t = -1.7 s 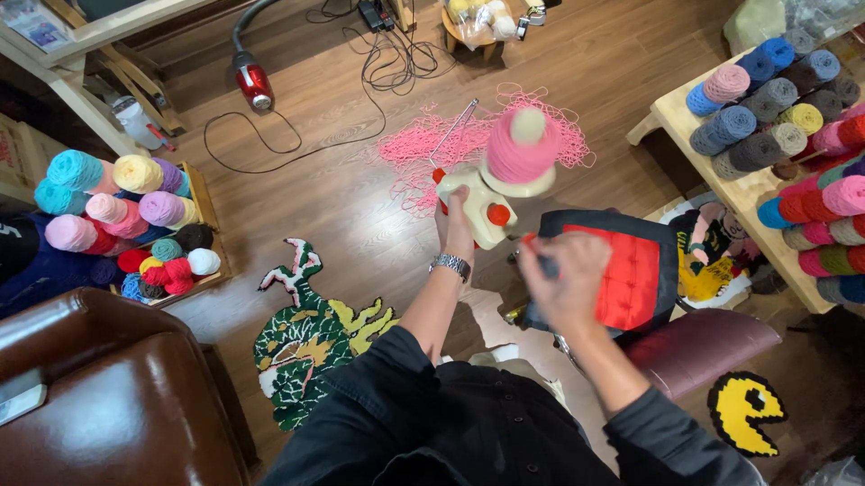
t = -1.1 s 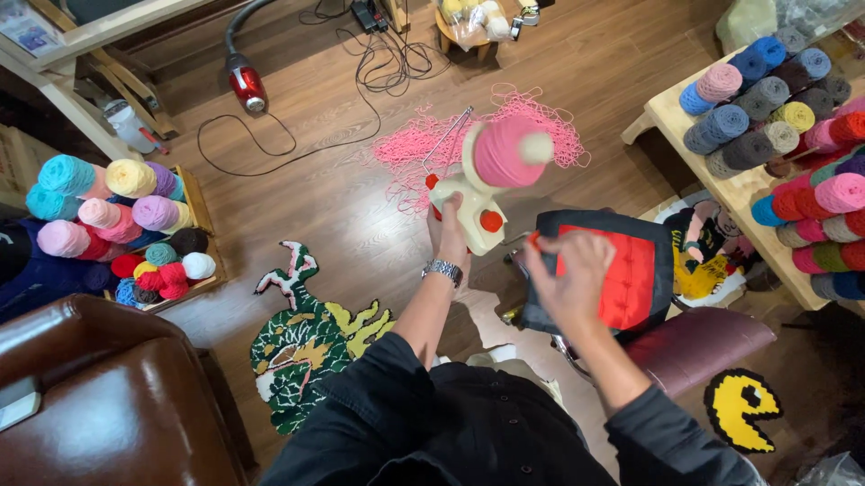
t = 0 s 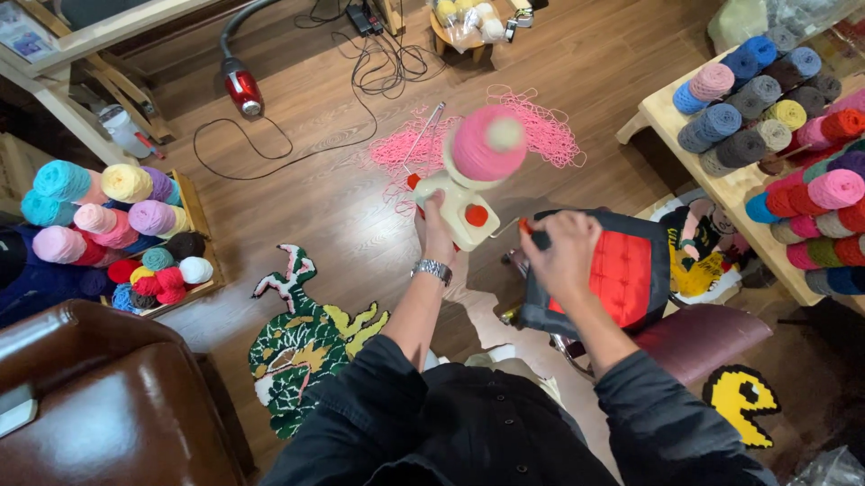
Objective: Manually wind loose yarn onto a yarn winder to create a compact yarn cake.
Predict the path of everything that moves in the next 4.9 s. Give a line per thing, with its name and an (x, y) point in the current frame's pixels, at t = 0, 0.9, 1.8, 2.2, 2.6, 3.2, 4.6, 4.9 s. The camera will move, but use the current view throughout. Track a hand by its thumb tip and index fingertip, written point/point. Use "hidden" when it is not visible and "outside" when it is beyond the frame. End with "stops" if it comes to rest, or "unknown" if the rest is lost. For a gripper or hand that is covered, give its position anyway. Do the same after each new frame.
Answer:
cream yarn winder with red crank: (461, 203) (455, 191) (457, 194) (456, 186) (459, 195) stops
pink yarn cake: (487, 146) (479, 134) (482, 134) (486, 133) (482, 136) (472, 134) (468, 131) (473, 136)
left hand: (443, 192)/(441, 190) (436, 176)/(437, 174) (438, 176)/(437, 176) (438, 171)/(439, 171) (440, 180)/(442, 177) (430, 176)/(438, 174) (432, 181)/(436, 177) (434, 185)/(442, 182)
right hand: (523, 234)/(534, 232) (464, 267)/(478, 269) (485, 258)/(497, 259) (487, 235)/(496, 246) (519, 235)/(529, 233) (505, 245)/(509, 241) (479, 270)/(482, 275) (524, 215)/(527, 225)

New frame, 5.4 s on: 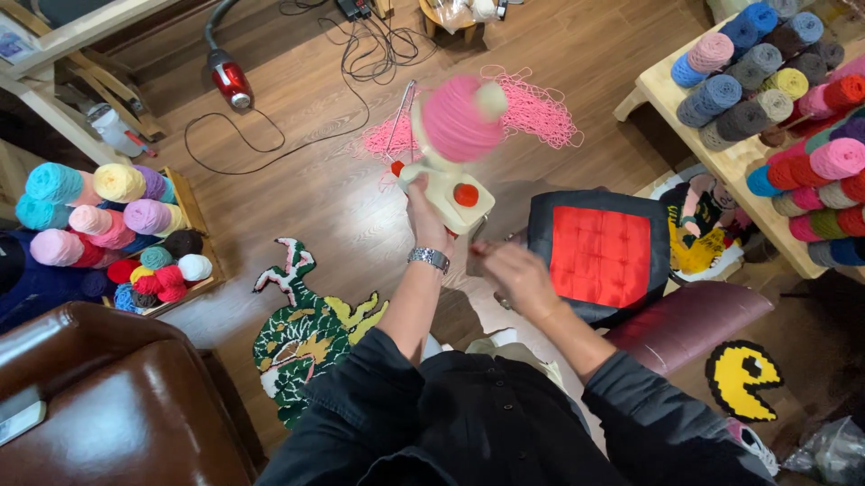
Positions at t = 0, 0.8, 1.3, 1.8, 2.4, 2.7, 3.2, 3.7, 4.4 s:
pink yarn cake: (462, 119) (456, 116) (462, 123) (462, 122) (457, 119) (454, 118) (464, 119) (463, 135) (474, 138)
left hand: (426, 171)/(431, 167) (421, 174)/(431, 171) (423, 173)/(434, 168) (422, 170)/(431, 167) (422, 174)/(424, 171) (419, 173)/(427, 167) (423, 171)/(424, 169) (419, 181)/(419, 181) (427, 184)/(427, 183)
right hand: (476, 262)/(481, 267) (499, 242)/(494, 235) (497, 223)/(497, 211) (470, 266)/(463, 261) (468, 259)/(465, 256) (507, 225)/(504, 219) (466, 261)/(464, 258) (484, 234)/(485, 227) (488, 240)/(490, 236)

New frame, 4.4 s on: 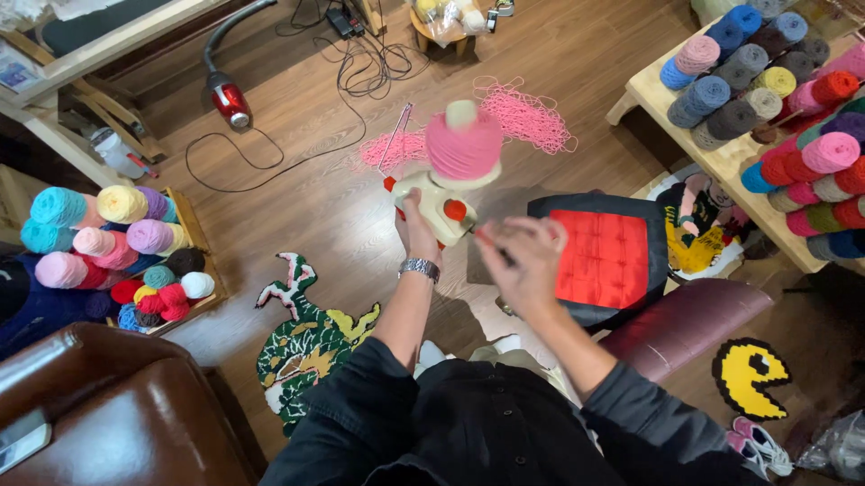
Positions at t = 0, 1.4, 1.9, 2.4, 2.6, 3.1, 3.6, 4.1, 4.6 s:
cream yarn winder with red crank: (441, 200) (511, 135) (514, 113) (515, 105) (507, 109) (503, 95) (500, 93) (508, 105) (514, 102)
pink yarn cake: (464, 143) (526, 77) (520, 50) (513, 46) (513, 45) (506, 35) (507, 37) (522, 44) (526, 42)
left hand: (420, 189)/(421, 189) (490, 122)/(482, 127) (492, 99)/(486, 106) (487, 101)/(481, 108) (484, 95)/(480, 107) (481, 88)/(476, 94) (479, 85)/(470, 93) (488, 87)/(478, 97) (497, 87)/(486, 90)
right hand: (482, 241)/(483, 237) (561, 161)/(567, 155) (568, 139)/(575, 133) (535, 171)/(539, 159) (548, 167)/(550, 158) (524, 165)/(527, 151) (553, 112)/(559, 102) (562, 124)/(569, 115) (533, 171)/(537, 163)

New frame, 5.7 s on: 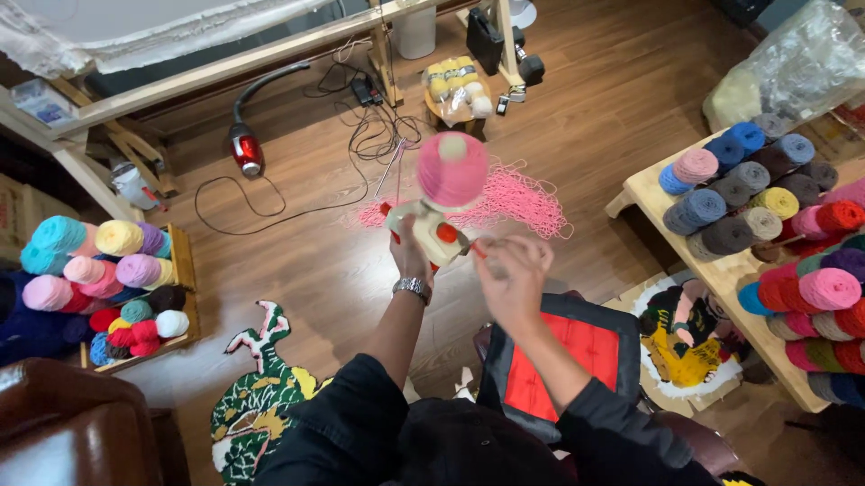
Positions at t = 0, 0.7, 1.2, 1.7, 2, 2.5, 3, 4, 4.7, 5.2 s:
right hand: (475, 256)/(478, 250) (456, 275)/(461, 274) (491, 248)/(498, 240) (460, 286)/(464, 278) (480, 251)/(484, 242) (484, 261)/(490, 256) (445, 298)/(451, 288) (495, 251)/(505, 245) (490, 252)/(496, 248) (488, 267)/(495, 263)

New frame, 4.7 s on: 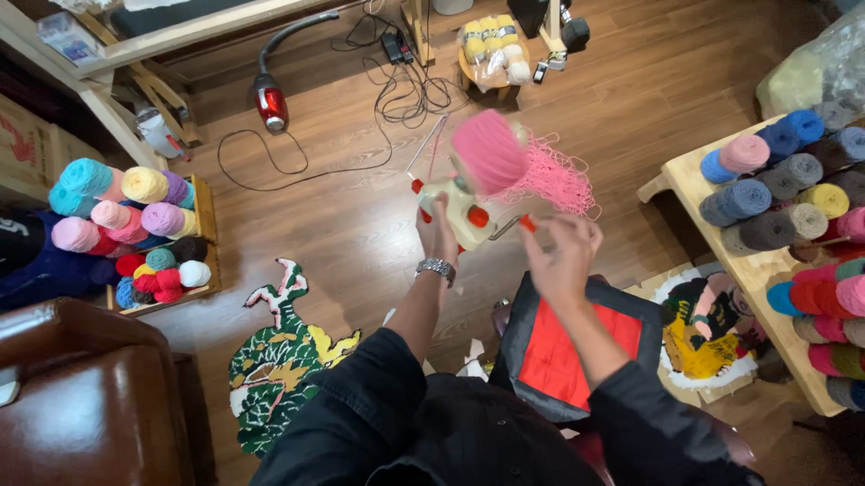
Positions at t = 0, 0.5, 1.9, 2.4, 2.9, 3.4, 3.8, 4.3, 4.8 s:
pink yarn cake: (488, 151) (488, 150) (477, 145) (475, 142) (485, 142) (483, 147) (478, 142) (480, 144) (478, 134)
left hand: (451, 190)/(442, 192) (448, 190)/(440, 195) (438, 192)/(434, 194) (433, 190)/(427, 192) (437, 188)/(436, 193) (439, 192)/(439, 203) (436, 183)/(426, 201) (443, 187)/(439, 199) (445, 175)/(444, 188)
right hand: (523, 230)/(531, 225) (518, 245)/(526, 242) (509, 235)/(519, 232) (463, 271)/(471, 265) (473, 254)/(484, 250) (523, 219)/(532, 215) (467, 273)/(473, 269) (516, 222)/(524, 218) (515, 231)/(522, 225)

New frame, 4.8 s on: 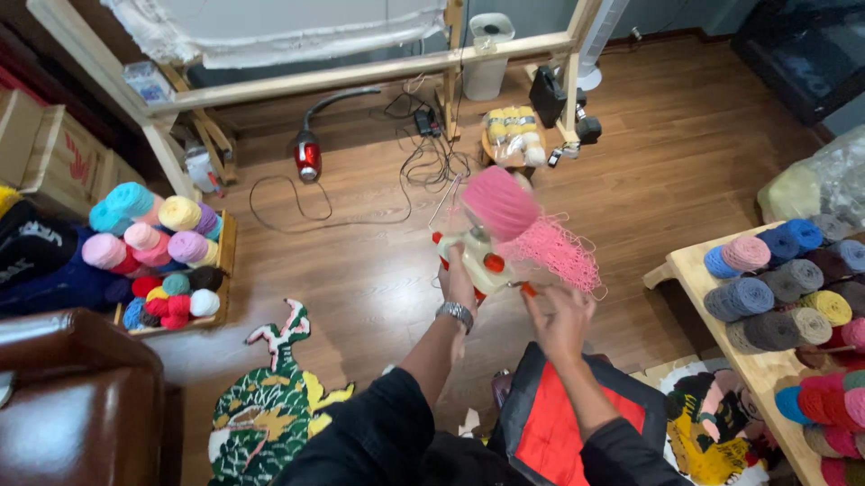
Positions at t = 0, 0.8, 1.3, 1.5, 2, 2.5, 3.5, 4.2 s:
cream yarn winder with red crank: (481, 255) (491, 251) (495, 229) (495, 224) (493, 212) (490, 221) (571, 224) (552, 214)
pink yarn cake: (500, 204) (513, 202) (522, 181) (522, 172) (516, 155) (515, 168) (614, 176) (596, 173)
left hand: (468, 237)/(464, 248) (473, 239)/(475, 243) (476, 216)/(474, 227) (483, 205)/(477, 216) (474, 193)/(466, 202) (481, 196)/(467, 207) (564, 202)/(552, 216) (544, 195)/(537, 208)
right hand: (527, 295)/(533, 291) (531, 290)/(541, 284) (490, 303)/(498, 290) (536, 275)/(541, 268) (494, 277)/(503, 270) (542, 247)/(553, 237) (555, 294)/(565, 291) (529, 276)/(537, 269)

